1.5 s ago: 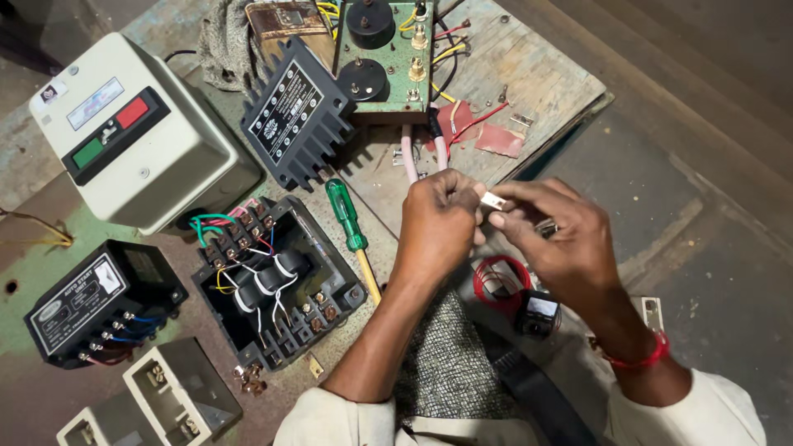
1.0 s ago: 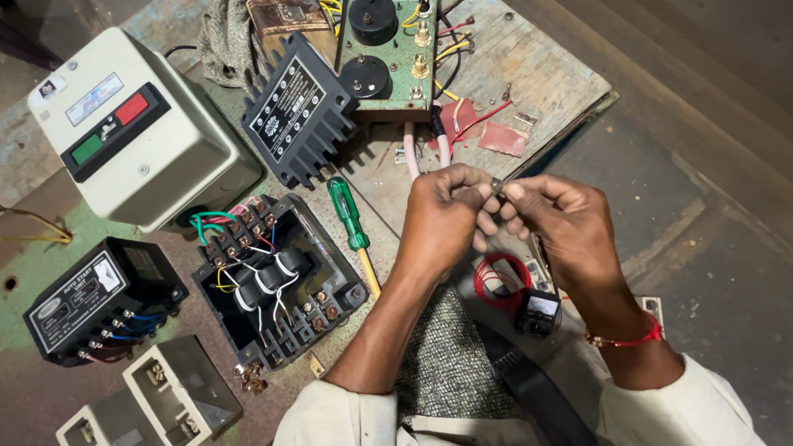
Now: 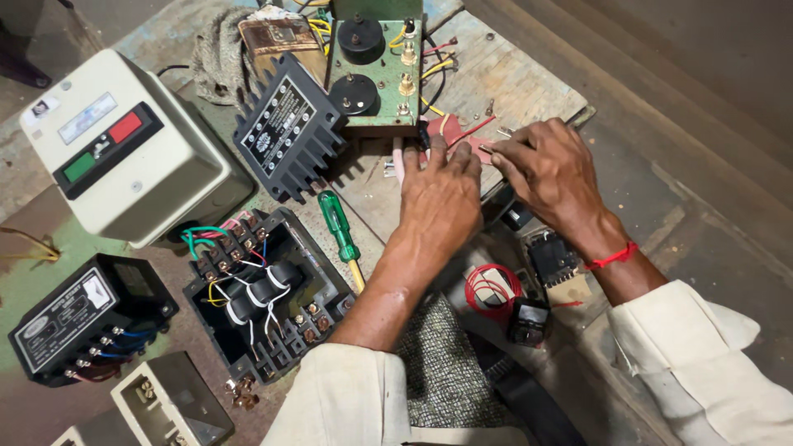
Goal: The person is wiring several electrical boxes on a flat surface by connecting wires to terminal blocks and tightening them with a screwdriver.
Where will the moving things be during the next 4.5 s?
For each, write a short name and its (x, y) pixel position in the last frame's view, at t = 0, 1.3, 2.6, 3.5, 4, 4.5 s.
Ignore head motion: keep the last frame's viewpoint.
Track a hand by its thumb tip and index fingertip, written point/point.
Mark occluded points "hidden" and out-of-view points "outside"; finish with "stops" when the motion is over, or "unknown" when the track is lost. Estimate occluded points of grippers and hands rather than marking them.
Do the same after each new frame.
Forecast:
small metal terminal plate: (487, 150) (487, 155) (490, 158) (488, 154) (473, 132) (494, 153)
right hand: (498, 161)/(499, 148) (493, 154)/(492, 148) (492, 152)/(493, 144) (491, 156)/(492, 142) (489, 148)/(488, 138) (497, 151)/(495, 141)

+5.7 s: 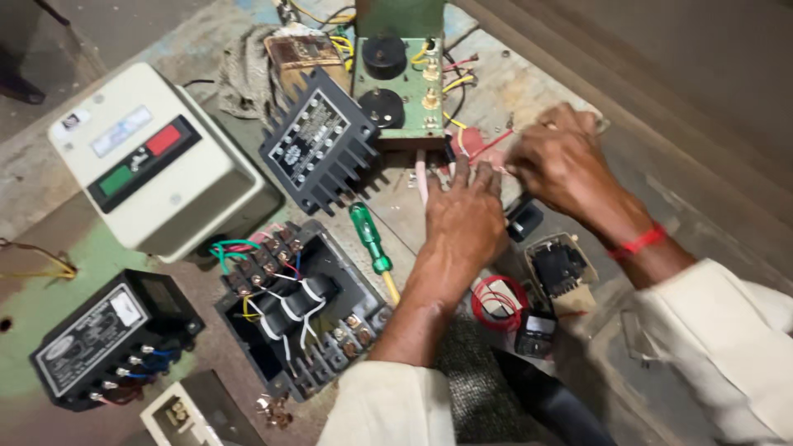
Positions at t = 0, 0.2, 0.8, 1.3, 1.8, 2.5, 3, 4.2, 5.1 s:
small metal terminal plate: (504, 168) (498, 148) (502, 146) (506, 163) (497, 154) (495, 136) (509, 155) (515, 160) (562, 162)
left hand: (495, 206)/(493, 163) (496, 208)/(497, 165) (492, 198)/(491, 155) (495, 204)/(494, 159) (493, 211)/(494, 161) (492, 206)/(494, 158) (493, 202)/(491, 157) (493, 208)/(491, 166) (536, 199)/(530, 148)
right hand: (516, 167)/(513, 158) (511, 154)/(511, 149) (510, 142)/(509, 136) (519, 160)/(519, 151) (503, 158)/(507, 148) (510, 148)/(507, 140) (505, 159)/(510, 147) (516, 159)/(524, 151) (568, 163)/(568, 146)

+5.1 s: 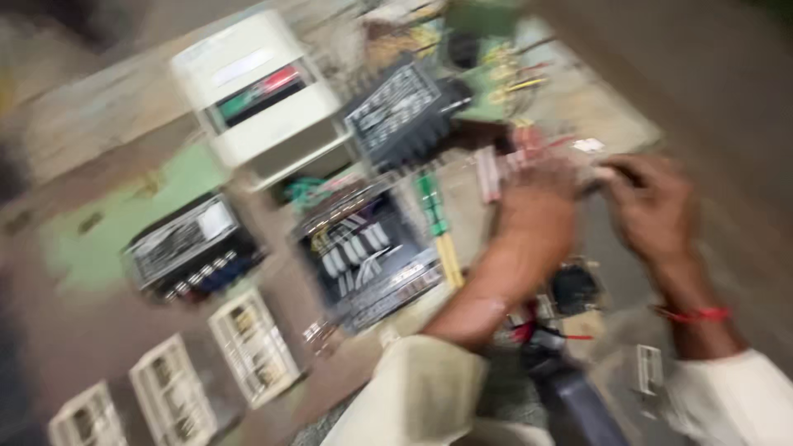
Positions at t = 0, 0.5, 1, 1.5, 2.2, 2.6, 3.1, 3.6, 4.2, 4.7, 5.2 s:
small metal terminal plate: hidden hidden hidden (370, 334) (402, 333) (466, 303) (537, 232) (537, 165) stops
left hand: (571, 201)/(572, 157) (293, 359)/(288, 325) (279, 380)/(263, 340) (315, 381)/(316, 339) (377, 345)/(384, 330) (447, 298)/(457, 305) (530, 234)/(536, 236) (529, 212)/(529, 167) (535, 216)/(523, 167) (534, 213)/(525, 164) (533, 210)/(530, 166)
right hand: (602, 174)/(604, 160) (374, 327)/(368, 305) (381, 312)/(354, 302) (380, 351)/(383, 325) (420, 336)/(416, 327) (486, 299)/(471, 297) (549, 243)/(542, 235) (545, 172)/(545, 162) (547, 172)/(543, 161) (540, 165)/(534, 156) (542, 166)/(538, 159)

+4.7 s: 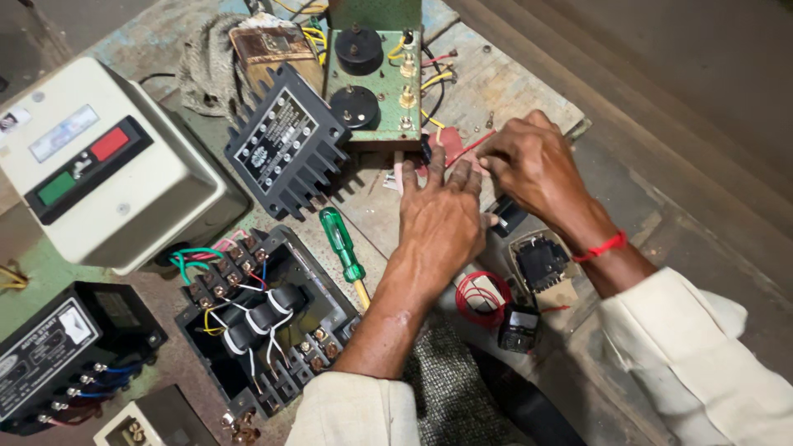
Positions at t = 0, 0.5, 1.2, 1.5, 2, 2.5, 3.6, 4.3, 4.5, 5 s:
small metal terminal plate: (478, 157) (483, 162) (482, 159) (487, 166) (476, 154) (494, 165) (478, 153) (478, 149) (493, 161) (474, 154)
left hand: (492, 219)/(475, 162) (491, 215)/(481, 163) (478, 202)/(469, 157) (478, 202)/(470, 160) (484, 209)/(478, 163) (481, 204)/(475, 165) (477, 209)/(475, 171) (484, 213)/(479, 165) (480, 211)/(477, 170) (471, 220)/(474, 172)

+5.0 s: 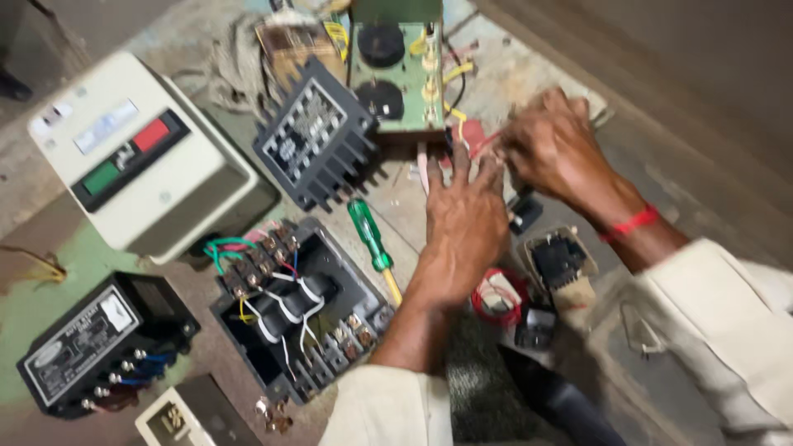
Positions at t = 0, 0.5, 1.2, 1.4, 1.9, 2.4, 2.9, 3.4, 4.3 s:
small metal terminal plate: (498, 151) (510, 159) (500, 144) (520, 156) (507, 149) (509, 151) (519, 161) (506, 147) (500, 161)
left hand: (497, 216)/(498, 168) (502, 209)/(501, 166) (510, 212)/(501, 171) (500, 199)/(496, 160) (506, 213)/(503, 173) (504, 200)/(501, 159) (506, 208)/(502, 164) (509, 214)/(506, 171) (500, 207)/(495, 164)
right hand: (509, 154)/(508, 144) (518, 157)/(515, 151) (509, 146)/(508, 136) (521, 160)/(525, 150) (517, 149)/(517, 143) (510, 148)/(512, 142) (531, 165)/(525, 154) (511, 150)/(515, 140) (508, 164)/(503, 153)

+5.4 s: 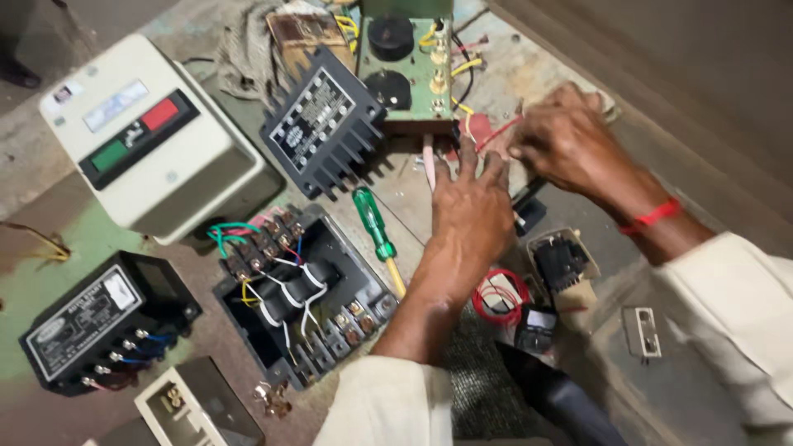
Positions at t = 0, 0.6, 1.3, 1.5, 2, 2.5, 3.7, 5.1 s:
small metal terminal plate: (512, 151) (497, 138) (521, 147) (501, 127) (515, 148) (516, 142) (551, 132) (448, 221)
left hand: (503, 201)/(502, 159) (493, 195)/(492, 153) (504, 198)/(500, 151) (502, 194)/(502, 150) (499, 193)/(496, 147) (503, 200)/(502, 155) (519, 215)/(517, 152) (449, 361)/(447, 317)
right hand: (516, 154)/(519, 142) (501, 142)/(504, 128) (526, 152)/(532, 146) (511, 125)/(514, 122) (522, 150)/(519, 140) (521, 146)/(522, 133) (554, 132)/(563, 131) (460, 216)/(450, 208)

